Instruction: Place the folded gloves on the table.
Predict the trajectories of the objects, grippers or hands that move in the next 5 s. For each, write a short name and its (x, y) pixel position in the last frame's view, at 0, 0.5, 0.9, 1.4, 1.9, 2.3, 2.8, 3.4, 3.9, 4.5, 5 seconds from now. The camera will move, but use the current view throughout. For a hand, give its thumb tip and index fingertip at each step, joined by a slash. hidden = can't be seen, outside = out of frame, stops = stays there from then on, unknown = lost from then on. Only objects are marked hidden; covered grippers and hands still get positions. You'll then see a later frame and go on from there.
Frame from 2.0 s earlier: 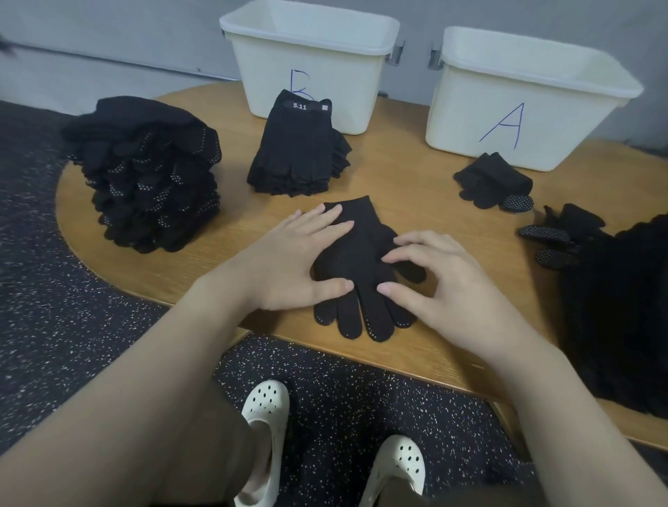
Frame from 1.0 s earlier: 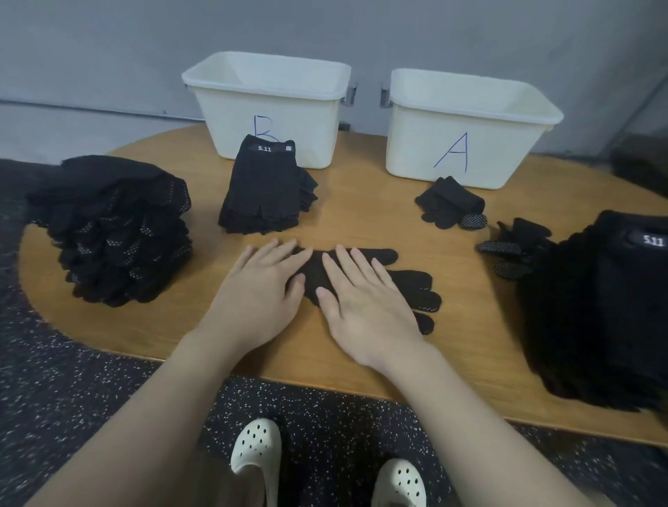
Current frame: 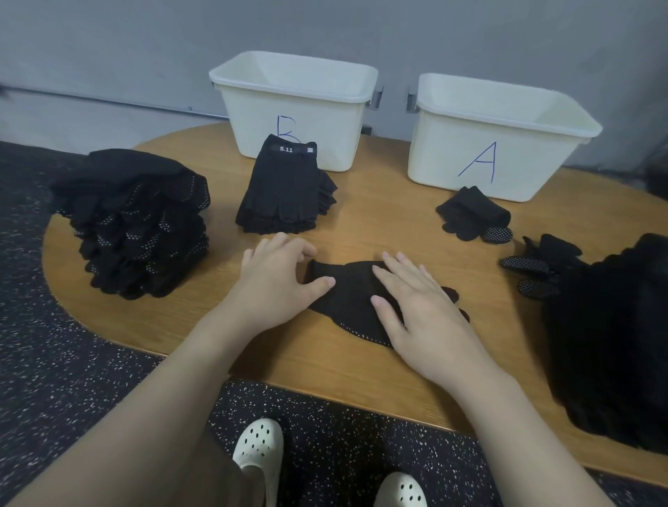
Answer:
pair of black dotted gloves: (363, 298) (357, 296) (354, 295) (348, 290) (350, 289) (379, 300) (389, 301) (387, 305) (391, 301) (374, 309) (367, 331)
left hand: (333, 275)/(318, 252) (335, 274)/(320, 266) (341, 282)/(330, 257) (319, 257)/(314, 259) (314, 262)/(309, 264) (348, 278)/(354, 269) (373, 314)/(376, 298) (360, 279)/(375, 269) (378, 307)/(381, 257) (360, 284)/(344, 269) (365, 300)/(347, 299)
right hand: (374, 293)/(372, 260) (369, 292)/(369, 259) (365, 292)/(368, 258) (347, 314)/(365, 263) (355, 320)/(372, 261) (376, 333)/(399, 261) (376, 334)/(402, 265) (375, 334)/(403, 266) (378, 326)/(393, 258) (380, 303)/(387, 282) (384, 310)/(350, 269)

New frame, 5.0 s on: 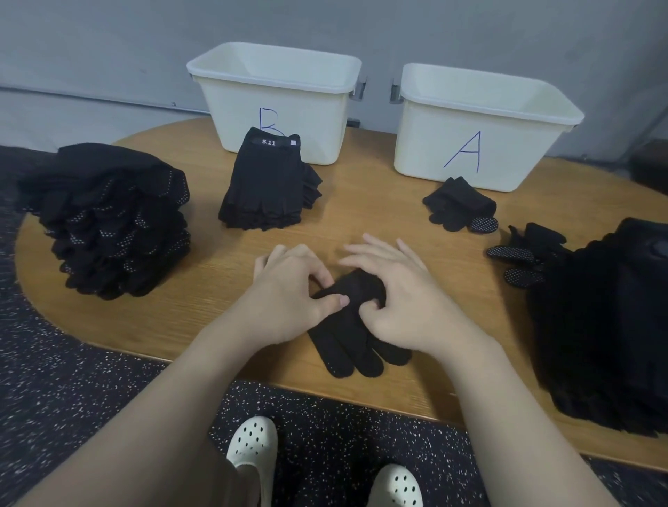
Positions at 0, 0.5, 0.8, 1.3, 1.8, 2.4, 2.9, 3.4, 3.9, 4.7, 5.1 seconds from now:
pair of black dotted gloves: (353, 324) (332, 269) (312, 241) (229, 200) (46, 119) (66, 141) (66, 143) (87, 163) (140, 165) stops
black dotted glove: (528, 254) (528, 254) (528, 254) (528, 254) (528, 254) (528, 254) (528, 254) (528, 254) (528, 254) (537, 243) (472, 236)
left hand: (350, 293)/(332, 293) (313, 245)/(309, 234) (296, 248)/(302, 233) (210, 205)/(221, 212) (20, 121)/(25, 126) (25, 125)/(31, 136) (25, 124)/(34, 104) (50, 159)/(72, 140) (50, 109)/(66, 84) (398, 245)/(399, 214) (396, 251)/(401, 222)
right hand: (369, 302)/(335, 262) (349, 244)/(352, 244) (334, 218)/(335, 216) (259, 208)/(257, 180) (105, 136)/(102, 110) (110, 134)/(125, 151) (76, 120)/(86, 94) (92, 164)/(91, 143) (223, 196)/(238, 170) (459, 232)/(499, 214) (418, 232)/(450, 213)

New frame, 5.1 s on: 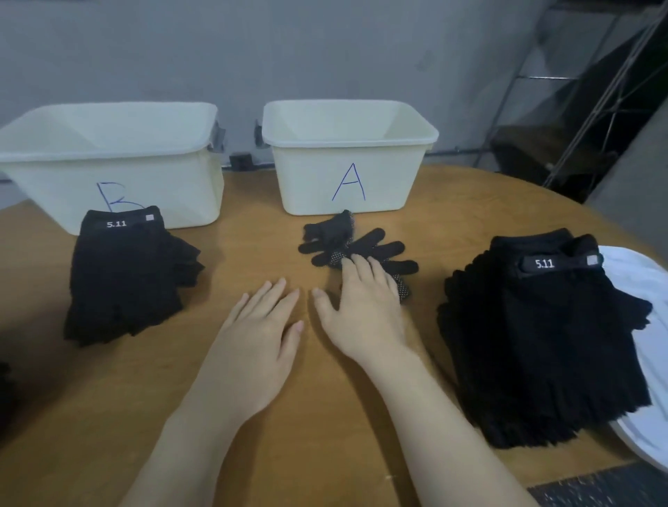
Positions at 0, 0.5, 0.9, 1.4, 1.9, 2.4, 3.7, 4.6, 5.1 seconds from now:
black dotted glove: (378, 261) (326, 302) (321, 322) (321, 322) (321, 322) (321, 345) (181, 470) (217, 448) (223, 411)
black dotted glove: (329, 232) (329, 232) (314, 242) (317, 251) (305, 295) (321, 284) (255, 355) (286, 316) (313, 309)
left hand: (298, 314)/(298, 277) (264, 326)/(272, 293) (264, 322)/(275, 290) (261, 335)/(268, 297) (305, 350)/(296, 313) (277, 367)/(280, 386) (93, 404)/(92, 435) (236, 403)/(231, 345) (260, 387)/(236, 317)
right hand: (318, 283)/(347, 251) (317, 309)/(318, 296) (298, 266)/(307, 232) (307, 279)/(312, 261) (347, 299)/(327, 281) (359, 299)/(343, 271) (161, 408)/(136, 416) (269, 332)/(263, 325) (328, 306)/(332, 291)

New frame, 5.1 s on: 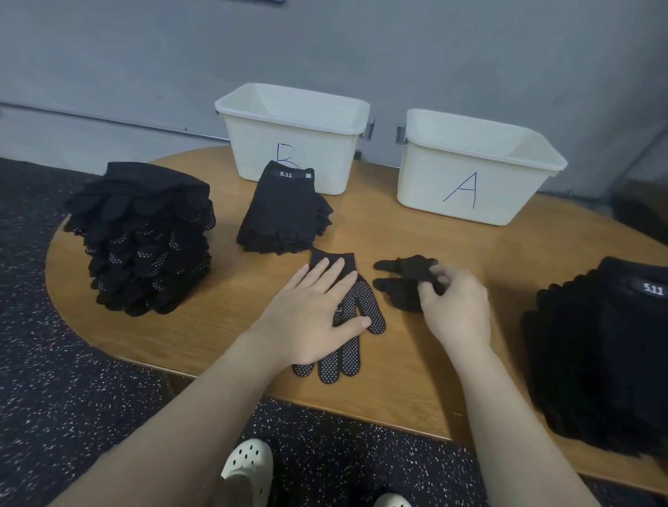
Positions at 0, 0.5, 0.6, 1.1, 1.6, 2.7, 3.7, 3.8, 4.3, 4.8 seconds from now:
black dotted glove: (342, 319) (342, 338) (342, 338) (342, 338) hidden (326, 316) (337, 318) (337, 319) (331, 325) (339, 337)
black dotted glove: (410, 280) (432, 262) (414, 277) (352, 299) (331, 308) (331, 303) (340, 310) (339, 310) (331, 316) (339, 329)
left hand: (368, 316)/(357, 263) (358, 266)/(359, 234) (368, 269)/(362, 231) (332, 289)/(343, 284) (314, 287)/(324, 288) (316, 279)/(311, 284) (330, 306)/(343, 269) (330, 308)/(336, 268) (325, 302)/(332, 271) (335, 295)/(326, 256)
right hand: (427, 279)/(432, 270) (454, 238)/(437, 238) (440, 238)/(422, 240) (372, 248)/(359, 263) (346, 255)/(339, 272) (340, 253)/(335, 260) (359, 270)/(358, 274) (358, 274)/(360, 269) (338, 330)/(346, 286) (356, 359)/(366, 295)

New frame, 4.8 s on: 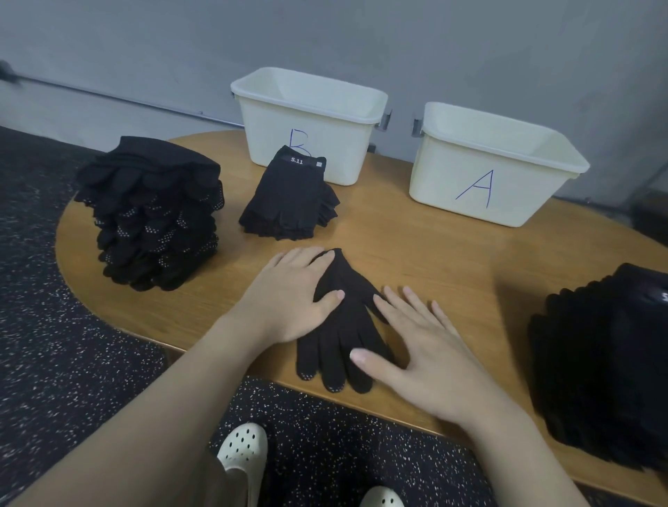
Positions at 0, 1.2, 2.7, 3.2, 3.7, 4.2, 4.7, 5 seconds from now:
black dotted glove: (340, 326) (332, 328) (326, 330) (320, 314) (361, 331) (374, 330) stops
black dotted glove: (340, 319) (334, 322) (328, 325) (320, 307) (360, 326) (374, 326) stops
left hand: (339, 285)/(333, 245) (283, 286)/(296, 259) (295, 294)/(272, 298) (288, 278)/(282, 252) (344, 308)/(349, 286) (358, 340)/(364, 312) (362, 348)/(371, 321) (357, 321)/(369, 291)
right hand: (356, 348)/(371, 286) (364, 329)/(378, 283) (335, 331)/(340, 282) (337, 320)/(349, 277) (353, 359)/(368, 286) (353, 360)/(367, 285) (361, 363)/(366, 286) (361, 357)/(370, 286)

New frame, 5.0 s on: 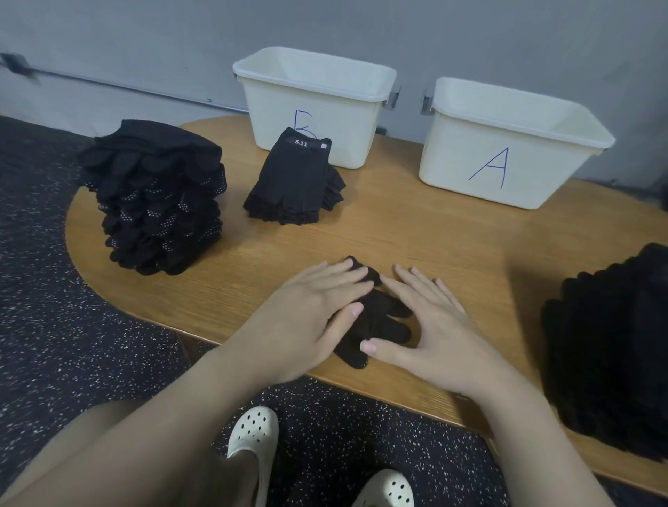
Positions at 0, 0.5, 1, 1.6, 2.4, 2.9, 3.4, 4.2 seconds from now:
black dotted glove: (374, 316) (368, 308) (354, 312) (304, 326) (104, 97) (115, 107) (122, 127) (128, 143)
black dotted glove: (374, 312) (368, 303) (354, 307) (303, 322) (103, 91) (114, 102) (122, 121) (127, 138)
left hand: (360, 304)/(374, 275) (372, 317)/(363, 254) (343, 295)/(302, 290) (296, 299)/(285, 296) (93, 102)/(108, 129) (91, 94)/(93, 104) (86, 101)/(87, 106) (117, 145)/(144, 127)
right hand: (364, 341)/(375, 270) (388, 302)/(379, 270) (361, 272)/(370, 252) (304, 296)/(296, 284) (176, 125)/(177, 111) (172, 118)/(168, 111) (174, 121)/(188, 129) (162, 152)/(156, 128)

